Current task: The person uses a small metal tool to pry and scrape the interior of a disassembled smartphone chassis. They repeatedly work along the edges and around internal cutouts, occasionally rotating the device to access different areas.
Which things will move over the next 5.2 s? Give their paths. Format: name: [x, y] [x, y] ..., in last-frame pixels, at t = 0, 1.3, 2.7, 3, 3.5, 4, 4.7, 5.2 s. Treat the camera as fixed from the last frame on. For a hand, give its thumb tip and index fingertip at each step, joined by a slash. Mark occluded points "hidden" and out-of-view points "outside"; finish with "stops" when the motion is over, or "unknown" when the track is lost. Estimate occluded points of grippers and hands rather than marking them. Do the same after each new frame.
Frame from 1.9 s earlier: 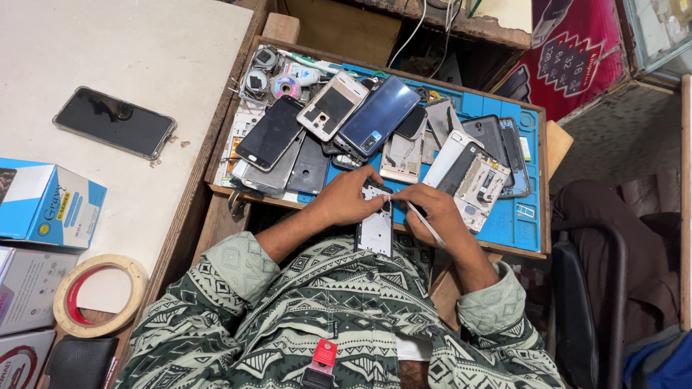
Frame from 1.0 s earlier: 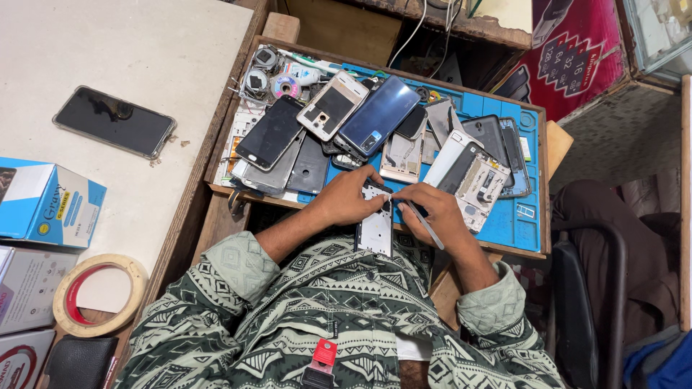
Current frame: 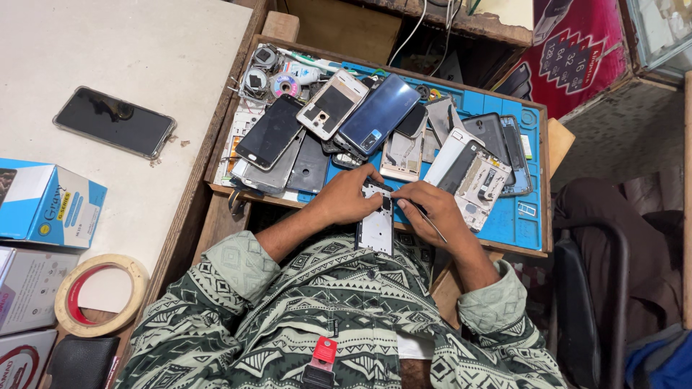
black and silver smartphone chassis: [376, 219] [375, 220] [385, 225] [385, 222] [386, 222] [386, 219] [377, 199] [373, 204]
thin metal pry tool: [427, 220] [423, 221] [447, 217] [441, 215] [438, 214] [442, 212] [436, 209] [440, 206]
left hand: [378, 199]/[377, 181] [375, 198]/[375, 182] [391, 223]/[392, 204] [387, 226]/[386, 217] [387, 225]/[383, 219] [388, 220]/[389, 210] [382, 203]/[382, 187] [376, 206]/[380, 192]
right hand: [400, 203]/[396, 195] [397, 209]/[394, 196] [416, 195]/[411, 190] [411, 197]/[408, 185] [410, 201]/[408, 182] [417, 186]/[412, 180] [418, 190]/[424, 184] [420, 190]/[425, 187]

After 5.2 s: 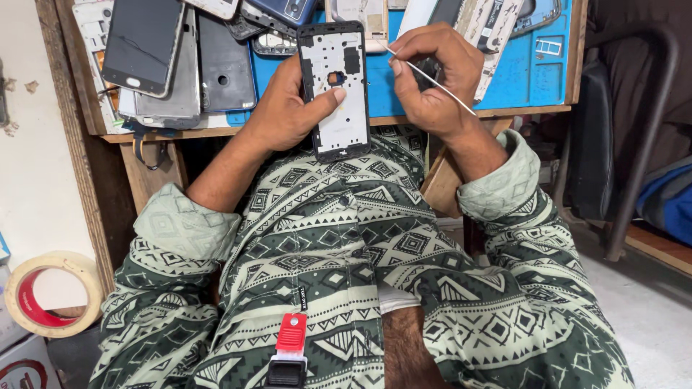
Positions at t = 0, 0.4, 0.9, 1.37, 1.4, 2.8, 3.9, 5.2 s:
black and silver smartphone chassis: [335, 91] [336, 91] [327, 74] [329, 76] [329, 77] [328, 71] [322, 62] [304, 87]
thin metal pry tool: [429, 79] [426, 85] [417, 76] [410, 82] [409, 83] [414, 103] [403, 105] [383, 118]
left hand: [340, 94]/[342, 70] [343, 90]/[339, 60] [331, 69]/[318, 53] [333, 71]/[320, 60] [334, 72]/[320, 61] [328, 68]/[313, 55] [325, 63]/[316, 21] [314, 95]/[315, 91]
right hand: [398, 58]/[405, 52] [397, 65]/[398, 60] [389, 67]/[386, 60] [382, 75]/[376, 72] [383, 76]/[377, 72] [385, 94]/[385, 95] [387, 106]/[375, 101] [340, 84]/[345, 70]

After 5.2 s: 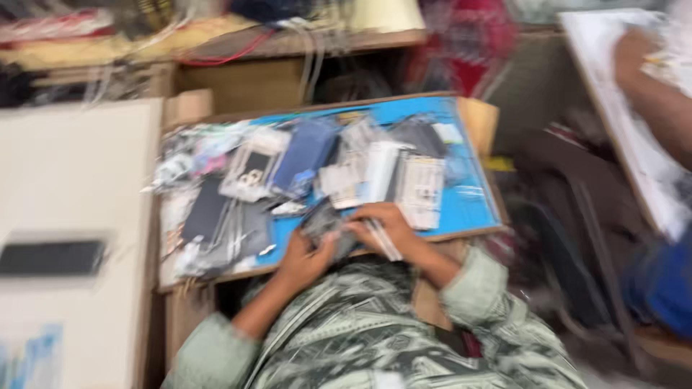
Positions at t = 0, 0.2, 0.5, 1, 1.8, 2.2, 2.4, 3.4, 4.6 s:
black and silver smartphone chassis: [328, 229] [339, 226] [347, 221] [344, 220] [342, 220] [342, 219] [341, 220] [339, 217] [328, 209]
thin metal pry tool: [382, 239] [393, 231] [404, 225] [398, 225] [394, 227] [391, 230] [391, 230] [393, 228] [395, 205]
left hand: [334, 233]/[336, 230] [343, 233]/[343, 218] [353, 227]/[351, 210] [349, 227]/[347, 209] [347, 227]/[345, 209] [349, 226]/[346, 211] [349, 226]/[346, 212] [344, 222]/[338, 209] [334, 212]/[328, 199]
right hand: [349, 223]/[351, 214] [360, 224]/[360, 217] [373, 219]/[372, 212] [368, 215]/[366, 209] [369, 225]/[363, 209] [366, 221]/[363, 209] [365, 218]/[363, 209] [369, 215]/[362, 205] [368, 206]/[366, 202]

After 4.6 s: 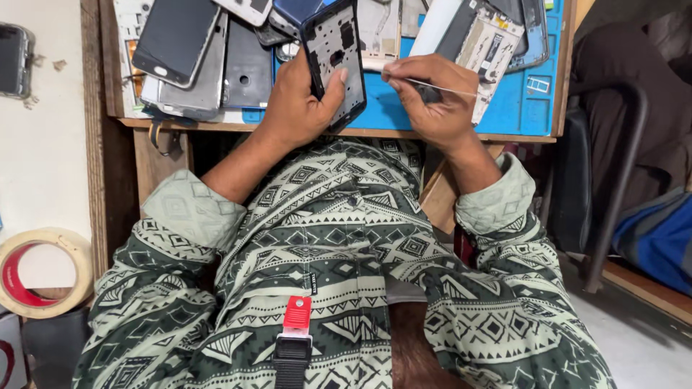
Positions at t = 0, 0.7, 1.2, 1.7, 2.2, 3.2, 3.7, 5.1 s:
black and silver smartphone chassis: [334, 65] [336, 55] [340, 63] [338, 62] [340, 65] [342, 70] [345, 77] [346, 82]
thin metal pry tool: [432, 85] [416, 108] [414, 76] [411, 117] [417, 38] [413, 46] [420, 86] [426, 114]
left hand: [342, 73]/[338, 49] [342, 63]/[339, 41] [342, 63]/[339, 36] [343, 68]/[338, 33] [347, 73]/[342, 41] [345, 74]/[341, 44] [348, 80]/[344, 53] [349, 82]/[337, 68]
right hand: [394, 76]/[394, 70] [387, 101]/[388, 94] [381, 59]/[379, 50] [386, 105]/[384, 97] [383, 24]/[381, 15] [376, 36]/[379, 27] [381, 70]/[381, 65] [395, 114]/[397, 111]

